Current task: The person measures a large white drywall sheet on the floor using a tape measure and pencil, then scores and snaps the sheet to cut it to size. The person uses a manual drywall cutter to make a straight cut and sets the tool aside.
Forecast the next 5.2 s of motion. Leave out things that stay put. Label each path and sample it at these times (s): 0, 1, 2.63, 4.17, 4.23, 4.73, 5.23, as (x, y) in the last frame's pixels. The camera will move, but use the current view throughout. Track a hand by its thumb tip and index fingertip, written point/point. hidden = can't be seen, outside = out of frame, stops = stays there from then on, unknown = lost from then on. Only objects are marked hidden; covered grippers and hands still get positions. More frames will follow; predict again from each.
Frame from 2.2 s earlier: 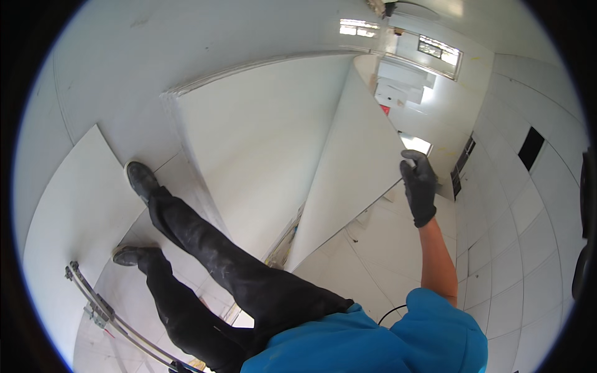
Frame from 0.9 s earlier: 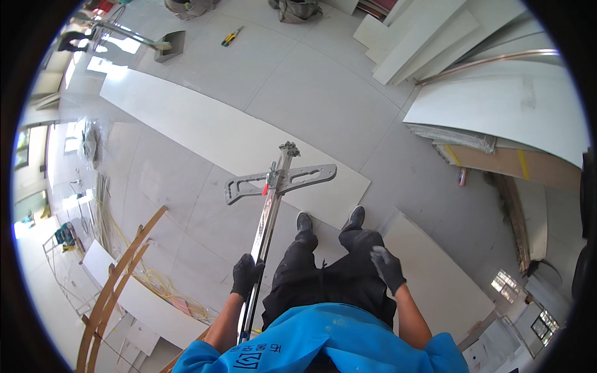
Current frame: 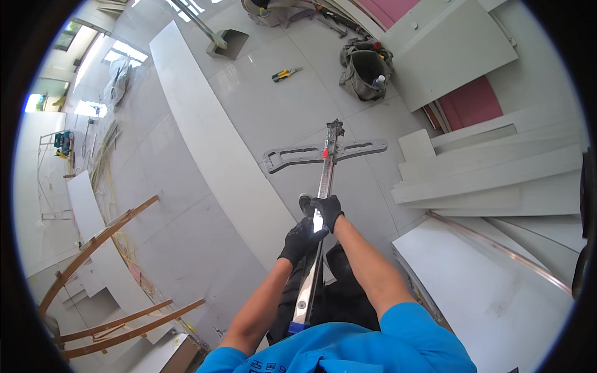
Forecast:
metal T-shaped drywall cutter: (327, 170) (336, 148) (338, 152) stops
yellow tape measure: hidden hidden hidden hidden hidden (61, 306) (128, 315)
left hand: (324, 232)/(312, 225) (316, 249)/(314, 243) (232, 276)/(236, 276) (97, 331)/(97, 336) (96, 330)/(96, 335) (101, 333)/(100, 339) (123, 316)/(124, 308)
right hand: (311, 203)/(316, 207) (350, 179)/(350, 172) (380, 176)/(378, 175) (52, 313)/(50, 311) unknown

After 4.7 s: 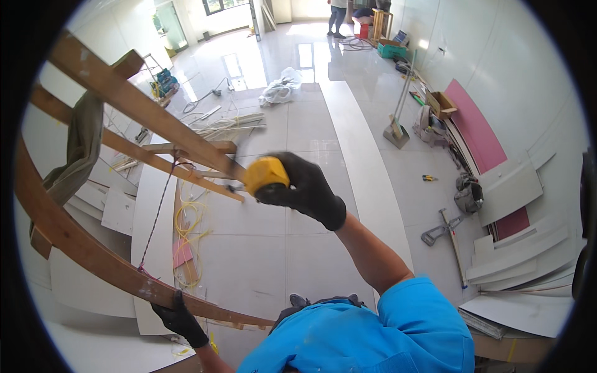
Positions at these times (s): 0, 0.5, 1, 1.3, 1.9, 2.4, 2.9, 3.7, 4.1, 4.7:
yellow tape measure: (267, 178) (396, 268) (406, 298) (387, 286) (406, 324) (405, 286) (389, 271) (384, 246) (374, 222) (391, 309)
left hand: (174, 289)/(148, 294) (379, 271)/(380, 263) (398, 289)/(402, 283) (381, 276)/(383, 272) (365, 186)/(368, 185) (389, 218)/(390, 222) (385, 234)/(385, 238) (365, 252)/(370, 243) (357, 259)/(366, 247) (347, 251)/(361, 241)
right hand: (260, 200)/(262, 162) (381, 280)/(395, 258) (416, 289)/(399, 286) (393, 276)/(395, 273) (386, 339)/(384, 342) (403, 283)/(400, 283) (389, 264)/(387, 266) (384, 238)/(382, 240) (374, 212)/(371, 214) (391, 300)/(390, 303)

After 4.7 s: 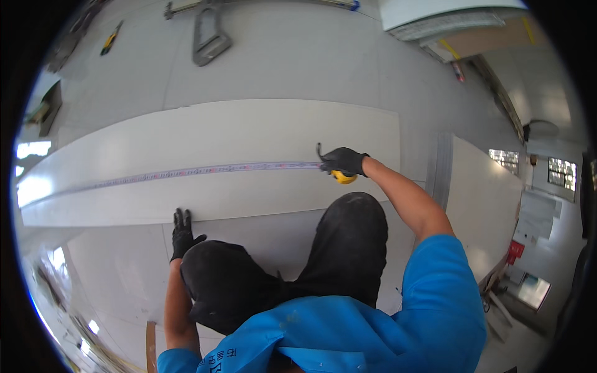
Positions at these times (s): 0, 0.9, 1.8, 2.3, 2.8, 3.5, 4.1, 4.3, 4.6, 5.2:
yellow tape measure: (343, 175) (399, 191) (399, 191) (395, 179) (399, 180) (406, 182) stops
left hand: (205, 239)/(186, 211) (189, 246)/(187, 229) (282, 193)/(282, 175) (305, 213)/(312, 192) (304, 196)/(311, 178) (293, 192)/(298, 177) (257, 290)/(259, 275) (265, 317)/(266, 311) (264, 321)/(263, 322) outside
right hand: (321, 172)/(327, 172) (389, 182)/(394, 180) (389, 182)/(395, 181) (388, 180)/(394, 173) (406, 163)/(408, 147) (502, 240)/(517, 198) (358, 262)/(355, 240) (365, 267)/(364, 257) (377, 271)/(378, 256) (389, 315)/(392, 289)

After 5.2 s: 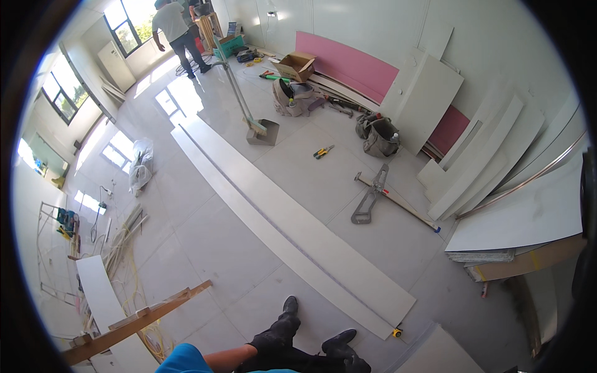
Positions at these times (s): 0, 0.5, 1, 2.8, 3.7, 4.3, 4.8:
left hand: (286, 334)/(285, 327) (240, 327)/(240, 325) (239, 322)/(240, 321) (249, 297)/(254, 297) (242, 284)/(244, 282) (266, 179)/(267, 181) (299, 78)/(296, 79)
right hand: (343, 361)/(352, 356) (327, 353)/(337, 348) (324, 352)/(334, 348) (297, 347)/(306, 340) (321, 321)/(326, 313) (365, 182)/(363, 181) (296, 85)/(297, 88)

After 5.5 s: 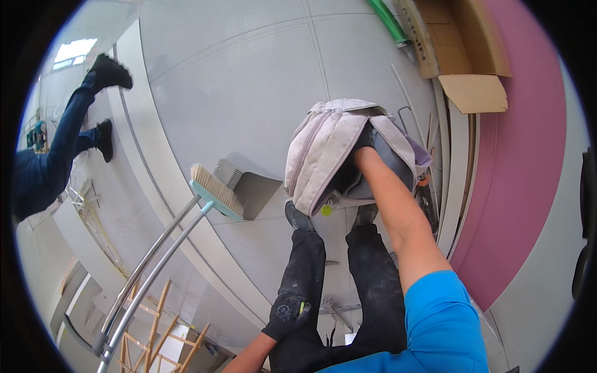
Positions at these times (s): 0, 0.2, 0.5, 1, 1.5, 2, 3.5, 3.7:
yellow-green pencil: (301, 309) (306, 312) (307, 309) (322, 287) (275, 328) hidden (231, 350) (233, 355)
yellow utility knife: hidden hidden hidden (391, 234) (443, 260) (231, 292) (229, 362) (251, 357)
left hand: (308, 310)/(305, 305) (313, 312)/(311, 307) (313, 310)/(312, 306) (327, 290)/(320, 289) (282, 334)/(292, 327) (291, 346)/(294, 339) (229, 352)/(230, 348) (234, 358)/(232, 353)
right hand: (336, 128)/(340, 112) (344, 125)/(347, 111) (341, 133)/(344, 119) (392, 253)/(396, 236) (444, 270)/(447, 269) (244, 300)/(251, 295) (225, 361)/(224, 361) (248, 355)/(248, 354)

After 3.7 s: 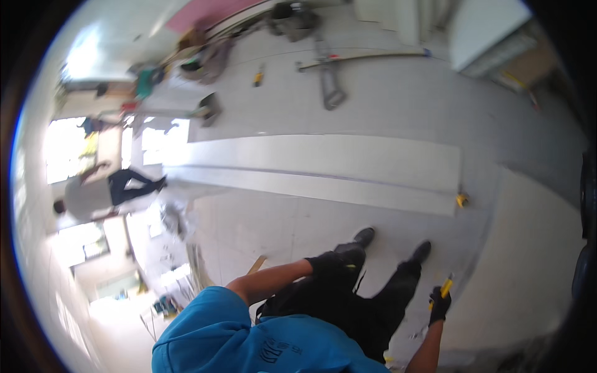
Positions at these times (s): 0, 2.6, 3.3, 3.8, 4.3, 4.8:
yellow tape measure: (462, 200) (440, 226) (411, 226) (419, 227) (419, 229) (454, 191)
yellow-green pencil: (350, 266) (313, 181) (272, 173) (285, 174) (288, 173) (304, 170)
yellow utility knife: (446, 288) hidden hidden hidden hidden (460, 226)
left hand: (351, 271)/(350, 266) (302, 178)/(308, 174) (264, 170)/(269, 164) (276, 170)/(282, 164) (279, 168)/(285, 162) (302, 164)/(308, 160)
right hand: (436, 288)/(437, 288) (447, 214)/(448, 215) (428, 210)/(431, 214) (437, 212)/(439, 215) (439, 216)/(440, 218) (447, 182)/(449, 183)

